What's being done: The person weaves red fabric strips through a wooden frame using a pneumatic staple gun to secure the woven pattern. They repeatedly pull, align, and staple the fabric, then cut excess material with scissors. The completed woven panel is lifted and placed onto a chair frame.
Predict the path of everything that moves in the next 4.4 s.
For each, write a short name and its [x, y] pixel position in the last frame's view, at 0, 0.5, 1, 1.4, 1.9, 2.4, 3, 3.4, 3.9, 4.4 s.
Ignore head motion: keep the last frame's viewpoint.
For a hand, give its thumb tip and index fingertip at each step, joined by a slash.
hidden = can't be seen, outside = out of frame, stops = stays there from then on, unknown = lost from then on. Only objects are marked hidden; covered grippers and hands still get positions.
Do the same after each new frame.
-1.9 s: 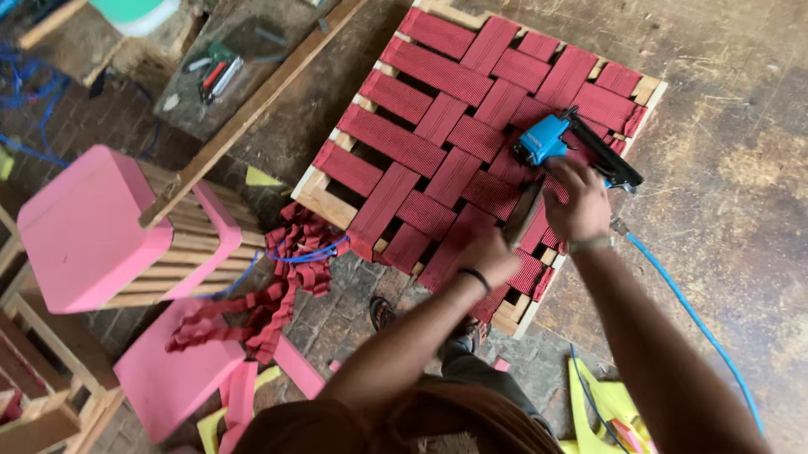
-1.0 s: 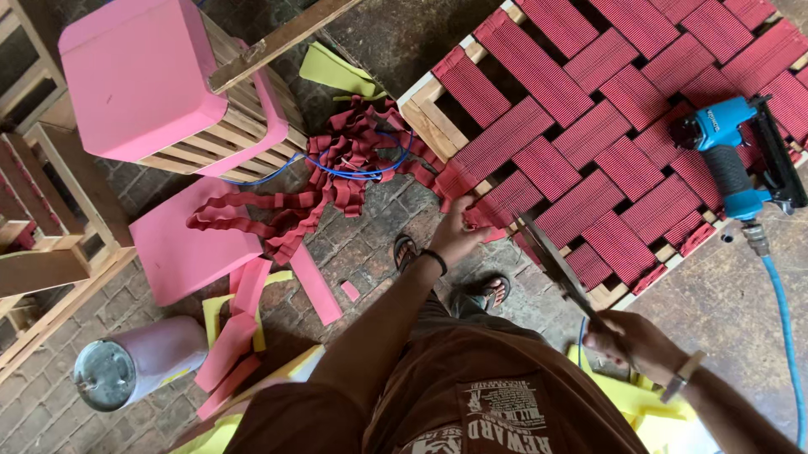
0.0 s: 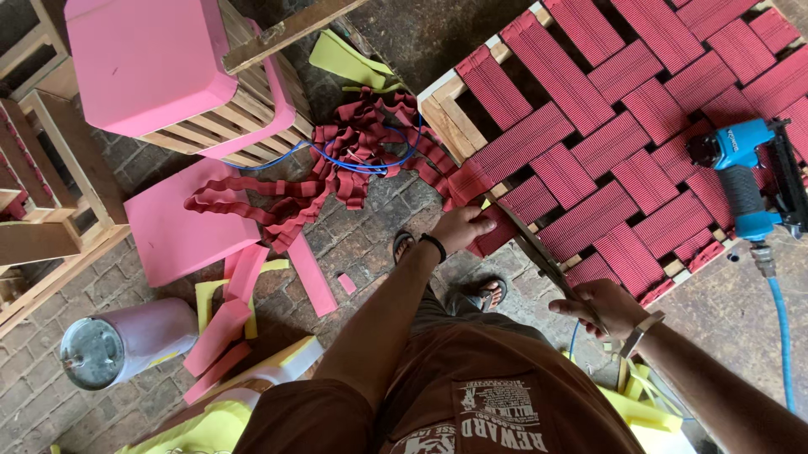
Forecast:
large metal scissors: [545, 265] [533, 258] [542, 256] [536, 251] [518, 226] [508, 196] [585, 155] [627, 105] outside outside
left hand: [491, 226]/[481, 223] [490, 226]/[475, 211] [449, 192]/[448, 197] [467, 201]/[457, 196] [460, 192]/[458, 195] [440, 192]/[437, 187] outside unknown
right hand: [557, 303]/[558, 310] [536, 294]/[555, 304] [553, 295]/[556, 297] [542, 287]/[550, 281] [517, 255]/[531, 264] [509, 223]/[525, 237] [562, 186]/[568, 212] [592, 114]/[596, 145] outside outside

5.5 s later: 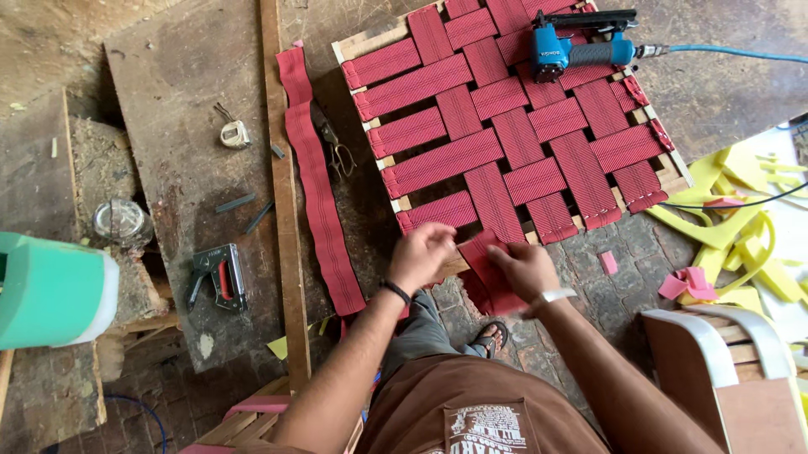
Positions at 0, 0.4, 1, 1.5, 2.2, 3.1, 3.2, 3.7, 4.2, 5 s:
red webbing strip: [490, 271] [473, 263] [476, 273] [454, 267] [441, 167] [434, 177] [435, 167] [425, 153] [436, 161] [429, 167]
left hand: [453, 242]/[455, 232] [451, 212]/[449, 202] [450, 213]/[461, 220] [445, 205]/[457, 205] [429, 130]/[432, 127] [418, 117]/[420, 119] [413, 111]/[418, 111] [378, 31]/[382, 30] [382, 42]/[387, 42] [382, 48]/[390, 52]
right hand: [492, 250]/[492, 255] [467, 239]/[475, 249] [479, 248]/[480, 241] [457, 234]/[462, 237] [441, 132]/[446, 145] [439, 130]/[434, 135] [439, 126]/[437, 126] [381, 97]/[385, 54] [378, 83]/[392, 61] [359, 66]/[395, 75]

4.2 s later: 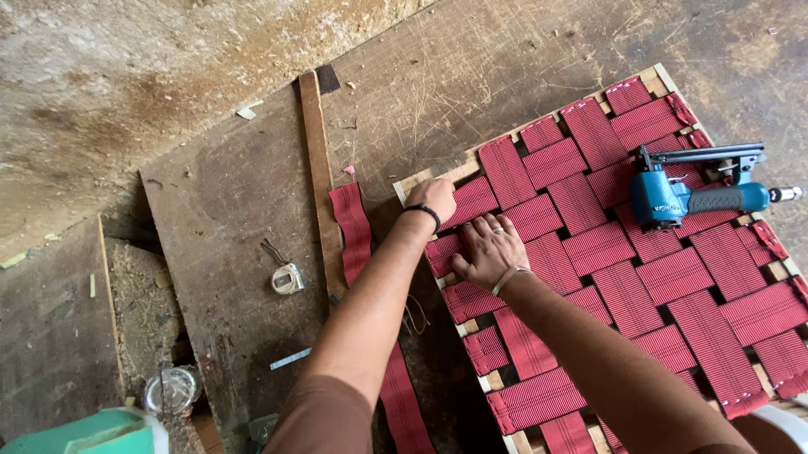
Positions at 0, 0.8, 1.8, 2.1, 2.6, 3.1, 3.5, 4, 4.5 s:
left hand: [448, 192]/[452, 186] [447, 194]/[454, 192] [447, 197]/[451, 200] [446, 197]/[444, 205] [446, 191]/[453, 182] [434, 169]/[426, 165] [436, 173]/[429, 170] [454, 184]/[445, 180] [441, 182]/[440, 179]
right hand: [454, 256]/[465, 223] [433, 241]/[468, 235] [436, 240]/[462, 231] [449, 240]/[455, 229] [492, 201]/[488, 188] [456, 170]/[459, 160] [464, 177]/[463, 170] [464, 179]/[458, 170] [459, 172]/[462, 165]

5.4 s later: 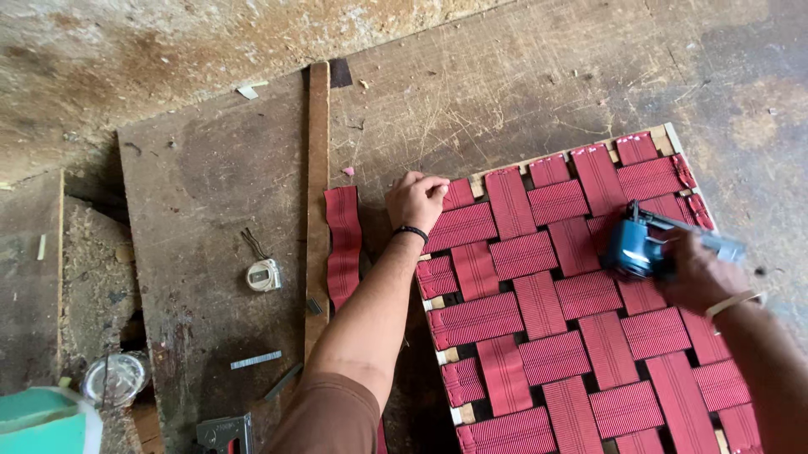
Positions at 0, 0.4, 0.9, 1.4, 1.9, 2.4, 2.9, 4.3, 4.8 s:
blue pneumatic staple gun: [663, 248] [509, 208] [476, 202] [463, 202] [481, 198] [512, 204] [603, 259] stops
red webbing strip: [504, 373] [508, 372] [512, 373] [517, 374] [517, 374] [517, 374] [517, 374] [499, 370] [492, 357]
left hand: [444, 185]/[443, 183] [442, 185]/[443, 182] [437, 190]/[442, 183] [408, 191]/[409, 172] [406, 194]/[405, 173] [406, 189]/[405, 170] [425, 193]/[416, 173] [516, 432]/[518, 444] [513, 425]/[547, 435]
right hand: [652, 272]/[672, 236] [500, 216]/[513, 220] [480, 211]/[490, 222] [463, 214]/[476, 226] [474, 207]/[480, 212] [505, 213]/[516, 214] [592, 338]/[606, 319] [538, 453]/outside outside

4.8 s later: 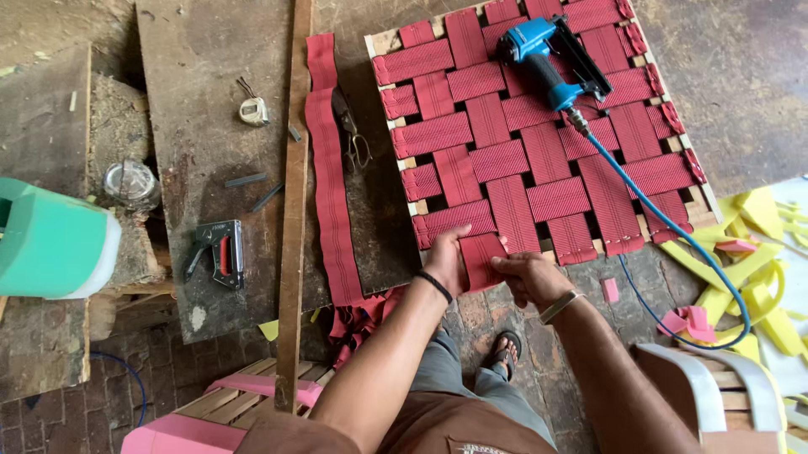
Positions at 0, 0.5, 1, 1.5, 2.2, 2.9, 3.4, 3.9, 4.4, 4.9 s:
red webbing strip: [460, 183] [472, 184] [450, 177] [464, 260] [454, 231] [464, 247] [468, 240] [458, 242] [459, 259] [455, 262]
left hand: [471, 228]/[500, 238] [484, 217]/[501, 232] [466, 217]/[471, 227] [488, 328]/[504, 341] [473, 285]/[479, 291] [465, 296]/[470, 293] [475, 265]/[479, 277] [467, 267]/[472, 278] [478, 305]/[490, 321] [471, 320]/[483, 334]
right hand: [494, 261]/[507, 278] [494, 303]/[501, 320] [498, 278]/[494, 210] [493, 288]/[488, 213] [494, 308]/[511, 283] [465, 298]/[467, 310] [471, 316]/[471, 317] [473, 301]/[486, 220] [486, 293]/[479, 218] [483, 295]/[478, 219]

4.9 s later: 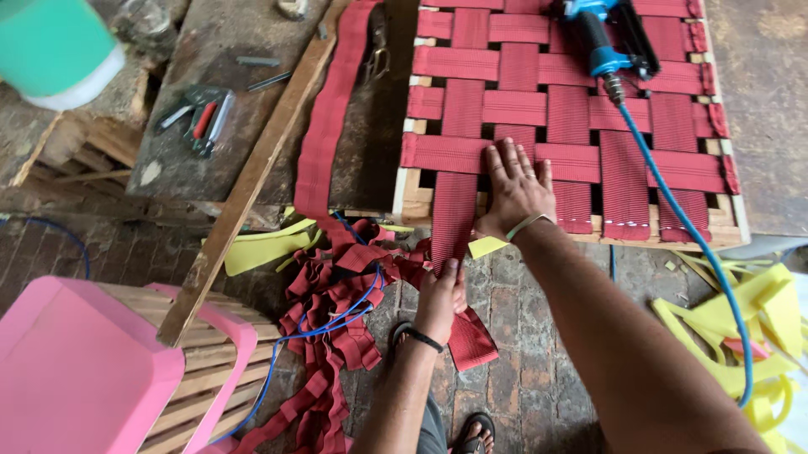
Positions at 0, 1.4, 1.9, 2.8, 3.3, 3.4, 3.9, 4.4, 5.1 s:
blue pneumatic staple gun: [603, 30] [603, 30] [603, 30] [586, 185] [527, 246] [523, 243] [503, 246] [527, 243] [646, 232]
red webbing strip: [454, 208] [483, 142] [478, 150] [485, 146] [494, 142] [495, 141] [503, 147] [504, 143] [468, 134]
left hand: [453, 260]/[460, 280] [475, 255]/[469, 246] [476, 258]/[473, 253] [481, 269]/[482, 259] [486, 258]/[486, 263] [488, 255]/[491, 260] [493, 265]/[498, 264] [496, 260]/[494, 266] [448, 259]/[436, 265]
right hand: [474, 230]/[493, 144] [430, 62]/[411, 26] [554, 51]/[563, 18] [564, 195]/[572, 191] [505, 255]/[513, 268] [502, 254]/[509, 266] [484, 258]/[496, 277] [507, 250]/[516, 262] [616, 241]/[631, 234]

